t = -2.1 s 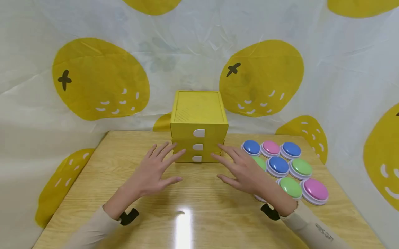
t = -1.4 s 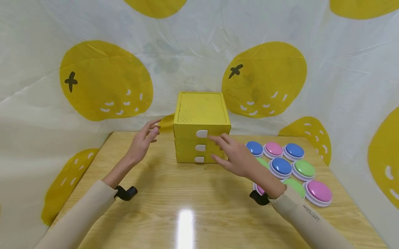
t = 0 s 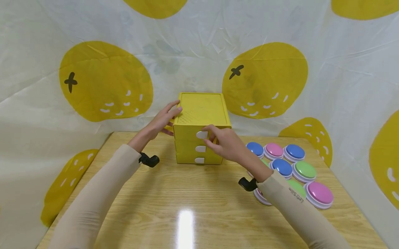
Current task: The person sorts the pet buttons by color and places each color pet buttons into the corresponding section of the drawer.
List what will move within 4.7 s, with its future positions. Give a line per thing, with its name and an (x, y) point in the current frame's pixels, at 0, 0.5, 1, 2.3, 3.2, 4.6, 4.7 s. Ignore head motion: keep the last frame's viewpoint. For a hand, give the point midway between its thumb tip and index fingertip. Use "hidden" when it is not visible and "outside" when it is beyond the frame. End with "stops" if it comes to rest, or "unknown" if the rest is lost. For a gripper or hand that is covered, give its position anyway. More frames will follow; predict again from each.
yellow drawer with white handle: (202, 133) (202, 133) (202, 133) (202, 141) (202, 149) (203, 160) (203, 160)
right hand: (206, 137) (207, 136) (207, 136) (209, 143) (209, 154) (209, 173) (209, 173)

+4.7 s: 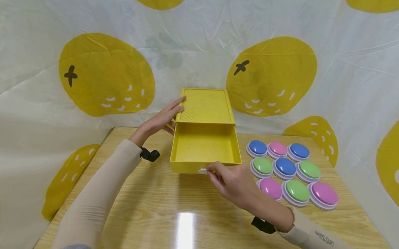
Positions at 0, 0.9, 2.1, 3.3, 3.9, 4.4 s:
blue pet button: (257, 148) (257, 148) (257, 148) (256, 146) (257, 135) (256, 126)
right hand: (212, 173) (236, 156) (257, 145) (257, 147) (256, 137) (254, 129)

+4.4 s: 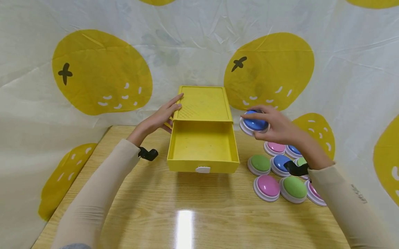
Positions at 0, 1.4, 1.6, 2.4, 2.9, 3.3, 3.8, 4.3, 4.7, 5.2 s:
blue pet button: (254, 122) (197, 140) (194, 142) (190, 144) stops
right hand: (252, 126) (196, 145) (193, 147) (189, 149) (195, 146) (225, 131) (265, 123) (289, 129) (294, 140) (294, 147)

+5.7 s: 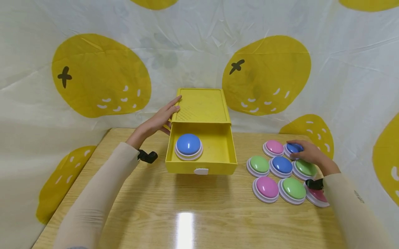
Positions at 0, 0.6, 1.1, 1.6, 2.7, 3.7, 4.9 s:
blue pet button: (294, 149) (297, 148) (297, 137) (282, 128) (238, 128) (216, 140) (213, 140)
right hand: (293, 150) (297, 148) (297, 137) (282, 129) (237, 132) (215, 147) (214, 145)

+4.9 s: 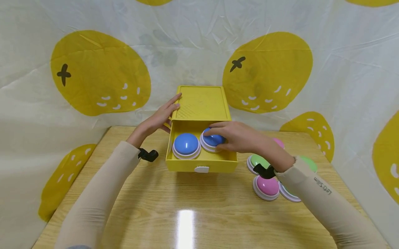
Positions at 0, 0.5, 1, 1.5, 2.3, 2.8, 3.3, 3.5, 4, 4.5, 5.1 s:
blue pet button: (213, 139) (212, 138) (209, 132) (208, 130) stops
blue pet button: (282, 164) (282, 164) (282, 164) (282, 164) (282, 164) (282, 164) (282, 163) (282, 163) (283, 164) (286, 160) (283, 150)
right hand: (214, 144) (217, 141) (216, 135) (216, 133) (262, 135) (283, 156) (282, 164) (282, 164) (283, 164) (287, 160) (282, 152)

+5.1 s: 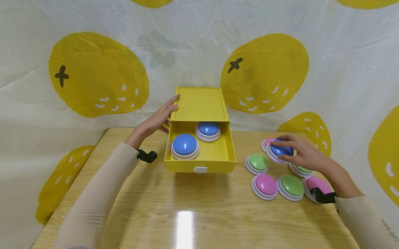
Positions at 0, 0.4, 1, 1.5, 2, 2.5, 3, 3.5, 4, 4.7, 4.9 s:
blue pet button: (281, 150) (270, 139) (243, 127) (218, 137) (214, 145) (213, 147) stops
right hand: (280, 152) (269, 141) (242, 131) (216, 139) (211, 148) (211, 153) (211, 154) (213, 154) (213, 154) (214, 151) (215, 151)

